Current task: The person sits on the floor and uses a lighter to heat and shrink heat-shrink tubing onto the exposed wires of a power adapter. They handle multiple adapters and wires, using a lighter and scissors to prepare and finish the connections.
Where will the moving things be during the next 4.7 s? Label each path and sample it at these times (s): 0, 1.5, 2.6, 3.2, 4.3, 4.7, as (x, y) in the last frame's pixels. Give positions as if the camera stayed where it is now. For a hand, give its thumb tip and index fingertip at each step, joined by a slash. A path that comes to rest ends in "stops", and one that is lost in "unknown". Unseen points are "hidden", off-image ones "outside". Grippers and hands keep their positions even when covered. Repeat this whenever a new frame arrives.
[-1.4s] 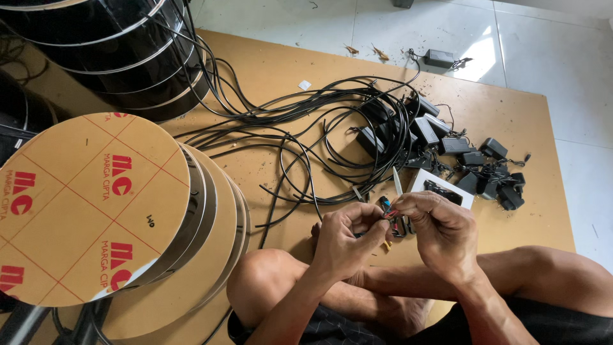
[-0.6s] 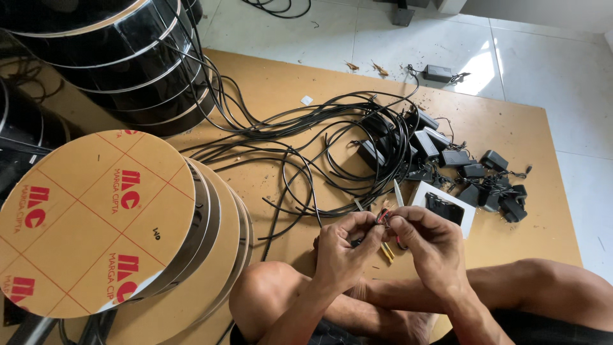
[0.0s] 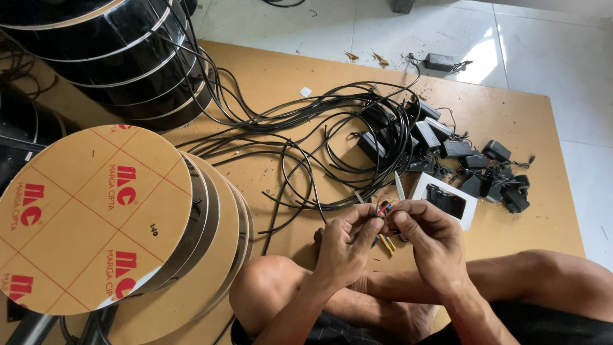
black power adapter with bundled cable: (372, 230) (375, 234) (412, 235) (380, 251) (376, 249) (375, 256)
left hand: (380, 220)/(385, 216) (378, 215)/(379, 207) (374, 223)/(369, 209) (390, 235)/(388, 223) (387, 219)/(388, 215) (390, 225)/(393, 222)
right hand: (397, 216)/(393, 215) (379, 225)/(376, 218) (429, 227)/(427, 221) (393, 231)/(392, 241) (383, 232)/(379, 222) (397, 228)/(387, 199)

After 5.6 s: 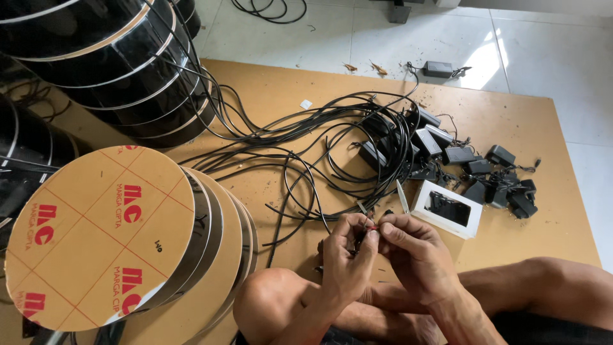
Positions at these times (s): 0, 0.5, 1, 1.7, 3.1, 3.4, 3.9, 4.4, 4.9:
black power adapter with bundled cable: (356, 245) (355, 247) (351, 249) (352, 259) (354, 253) (356, 255) (352, 253) (352, 249) (355, 247)
left hand: (373, 232)/(373, 229) (372, 232)/(372, 232) (372, 234)/(375, 235) (376, 241)/(376, 237) (378, 241)/(382, 238) stops
right hand: (386, 229)/(382, 224) (389, 232)/(384, 225) (385, 236)/(381, 232) (390, 230)/(392, 252) (394, 243)/(406, 232) (397, 233)/(410, 259) (393, 243)/(394, 236) (400, 233)/(405, 221) (401, 231)/(395, 255)

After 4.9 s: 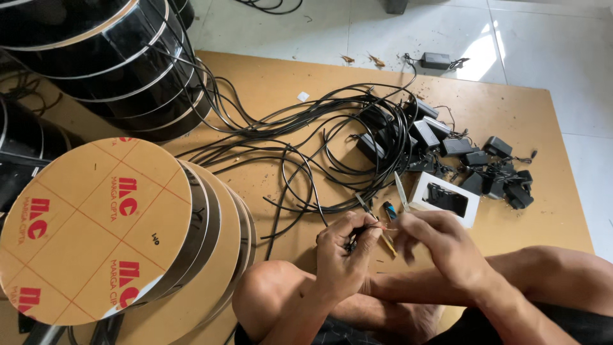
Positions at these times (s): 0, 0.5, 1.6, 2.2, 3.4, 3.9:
right hand: (398, 223)/(392, 247) (391, 237)/(393, 236) (395, 231)/(404, 215) (393, 221)/(397, 250) (388, 243)/(391, 235) (383, 244)/(393, 233)

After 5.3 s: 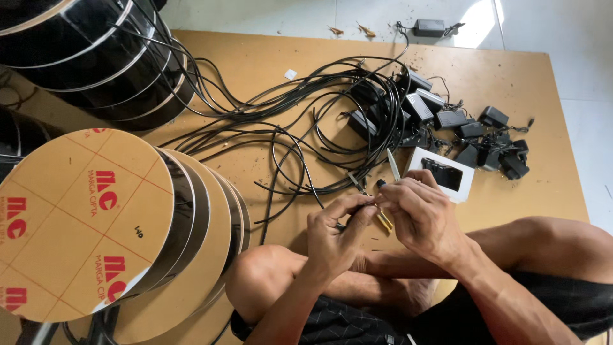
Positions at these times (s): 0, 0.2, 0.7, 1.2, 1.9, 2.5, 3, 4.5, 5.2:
black power adapter with bundled cable: (345, 220) (345, 221) (348, 230) (338, 214) (342, 214) (349, 214) (347, 217) (358, 224) (356, 227)
left hand: (377, 207)/(376, 196) (371, 205)/(371, 194) (353, 194)/(354, 190) (364, 197)/(363, 192) (371, 203)/(373, 201) (371, 206)/(374, 199) (371, 207)/(375, 205) (381, 217)/(381, 211) (381, 223)/(386, 221)
right hand: (385, 201)/(378, 203) (380, 196)/(377, 198) (392, 181)/(388, 177) (370, 188)/(369, 183) (362, 195)/(363, 199) (371, 200)/(366, 204) (376, 196)/(369, 200) (387, 202)/(382, 204) (390, 218)/(386, 221)

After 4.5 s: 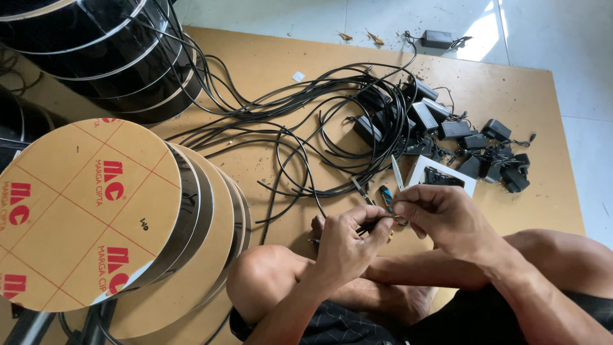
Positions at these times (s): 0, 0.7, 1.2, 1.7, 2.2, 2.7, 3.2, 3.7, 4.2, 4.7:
left hand: (391, 222)/(389, 216) (390, 228)/(395, 226) (390, 222)/(390, 218) (394, 227)/(395, 227) stops
right hand: (396, 208)/(390, 210) (400, 224)/(395, 226) (406, 212)/(404, 236) (400, 225)/(395, 226) (423, 215)/(413, 196) (404, 221)/(411, 235) (415, 224)/(399, 235) (411, 217)/(397, 213) (416, 211)/(421, 242) (398, 213)/(419, 236)

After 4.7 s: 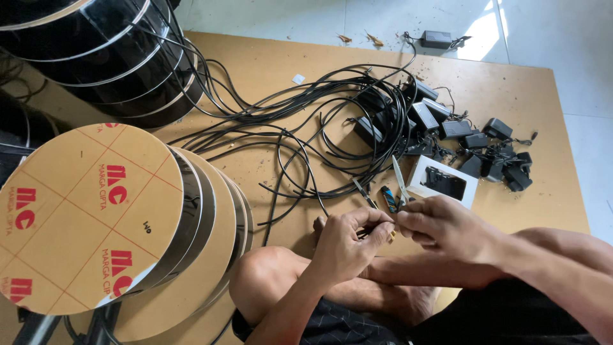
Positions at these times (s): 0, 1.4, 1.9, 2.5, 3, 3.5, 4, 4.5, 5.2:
black power adapter with bundled cable: (365, 231) (364, 232) (363, 232) (366, 233) (363, 232) (362, 248) (357, 245) (360, 251) (363, 253)
scissors with black and red handles: (403, 192) (403, 192) (403, 192) (403, 192) (403, 192) (405, 193) (408, 189) (414, 227) (415, 230)
left hand: (390, 227)/(392, 224) (391, 227)/(394, 228) (392, 228)/(395, 229) (395, 229)/(397, 230) (391, 228)/(394, 228) (375, 211)/(382, 210) (370, 209)/(378, 206) (379, 214)/(386, 209) (383, 218)/(390, 211)
right hand: (398, 213)/(419, 235) (407, 232)/(396, 217) (412, 238)/(404, 210) (404, 221)/(420, 230) (405, 221)/(394, 223) (402, 217)/(407, 214) (401, 221)/(406, 207) (444, 274)/(405, 237) (430, 271)/(400, 222)

